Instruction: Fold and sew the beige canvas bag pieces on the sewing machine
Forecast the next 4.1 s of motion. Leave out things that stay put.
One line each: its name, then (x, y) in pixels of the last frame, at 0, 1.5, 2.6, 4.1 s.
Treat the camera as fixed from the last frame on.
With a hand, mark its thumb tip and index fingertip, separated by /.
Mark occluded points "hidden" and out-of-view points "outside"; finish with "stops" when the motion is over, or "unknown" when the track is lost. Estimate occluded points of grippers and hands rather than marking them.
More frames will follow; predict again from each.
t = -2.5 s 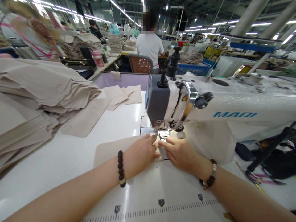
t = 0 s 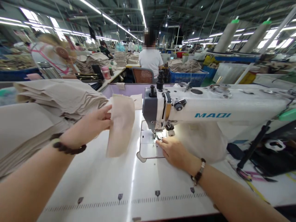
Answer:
beige canvas bag piece: (121, 125) (146, 132) (146, 125) (143, 120)
left hand: (118, 122)/(123, 109) (153, 145)/(153, 138) (152, 143)/(153, 147) (152, 142)/(153, 142)

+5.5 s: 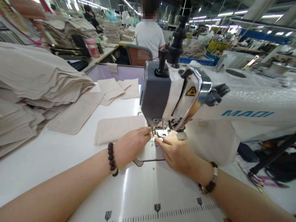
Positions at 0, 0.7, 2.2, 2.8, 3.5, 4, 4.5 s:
beige canvas bag piece: (123, 130) (119, 126) (124, 107) stops
beige canvas bag piece: (214, 142) (214, 142) (217, 163) (142, 199) (136, 182) (130, 186) (129, 186)
left hand: (149, 139)/(154, 142) (141, 137)/(144, 135) (159, 158)/(171, 146) (105, 189)/(121, 182) (97, 190)/(106, 168) (93, 196)/(104, 178) (91, 196)/(102, 178)
right hand: (164, 148)/(156, 142) (165, 148)/(154, 140) (231, 195)/(231, 205) outside/(179, 213) (170, 189)/(161, 175) (167, 183)/(162, 168) (166, 183)/(161, 166)

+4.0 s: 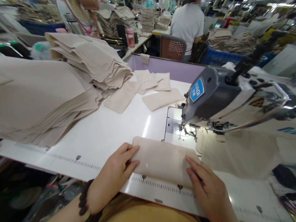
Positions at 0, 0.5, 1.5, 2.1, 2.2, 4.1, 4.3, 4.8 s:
left hand: (136, 159)/(141, 150) (135, 158)/(140, 149) (137, 157)/(138, 148) (136, 157)/(137, 146) (137, 156)/(137, 146) (152, 152)/(158, 148) (157, 162)/(162, 146) (154, 166)/(151, 143)
right hand: (192, 171)/(186, 158) (190, 170)/(186, 157) (191, 165)/(184, 154) (190, 162)/(182, 153) (191, 162)/(182, 153) (176, 163)/(172, 152) (164, 170)/(168, 153) (167, 168)/(166, 152)

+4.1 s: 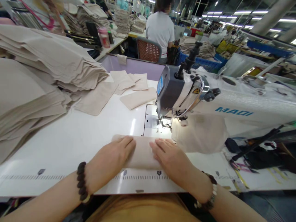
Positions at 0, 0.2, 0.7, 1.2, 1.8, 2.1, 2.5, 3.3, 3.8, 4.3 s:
beige canvas bag piece: (142, 152) (141, 152) (141, 152) (135, 152) (149, 135) (152, 126) (153, 122) (153, 122) (152, 118) (150, 113)
left hand: (131, 148)/(137, 144) (137, 158)/(141, 142) (134, 162)/(131, 141) (118, 160)/(113, 140) (147, 130)/(148, 119) (158, 130)/(156, 125) (158, 125)/(155, 122) (157, 124)/(155, 122) (156, 136)/(155, 138) (157, 129)/(155, 131)
right hand: (154, 154)/(150, 145) (144, 164)/(147, 147) (148, 161)/(145, 147) (150, 159)/(145, 147) (163, 148)/(156, 143) (165, 138)/(158, 133) (166, 135)/(158, 128) (165, 134)/(158, 126) (163, 141)/(161, 139) (161, 136)/(159, 129)

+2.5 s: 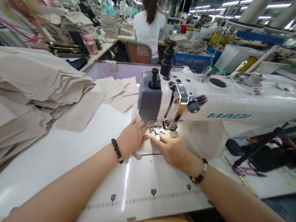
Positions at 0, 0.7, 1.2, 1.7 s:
beige canvas bag piece: (144, 131) (145, 131) (143, 128) (140, 122)
left hand: (150, 135)/(147, 131) (149, 133)/(147, 131) (149, 148)/(148, 150) (149, 139)/(147, 142)
right hand: (160, 145)/(150, 138) (158, 144)/(150, 136) (156, 154)/(154, 150) (155, 147)/(152, 139)

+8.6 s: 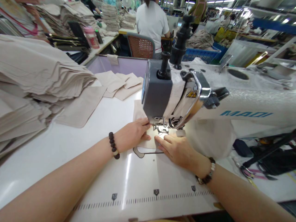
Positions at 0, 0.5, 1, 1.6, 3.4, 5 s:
beige canvas bag piece: (145, 125) (144, 123) (142, 115) (142, 112) (125, 126) (132, 98)
left hand: (151, 135)/(151, 131) (150, 146)/(148, 150) (151, 135)/(151, 137) (152, 131)/(150, 136) (150, 136)/(155, 137) (141, 142)/(148, 136)
right hand: (158, 146)/(157, 141) (159, 151)/(158, 146) (158, 144)/(156, 136) (158, 143)/(156, 137) (157, 144)/(155, 134) unknown

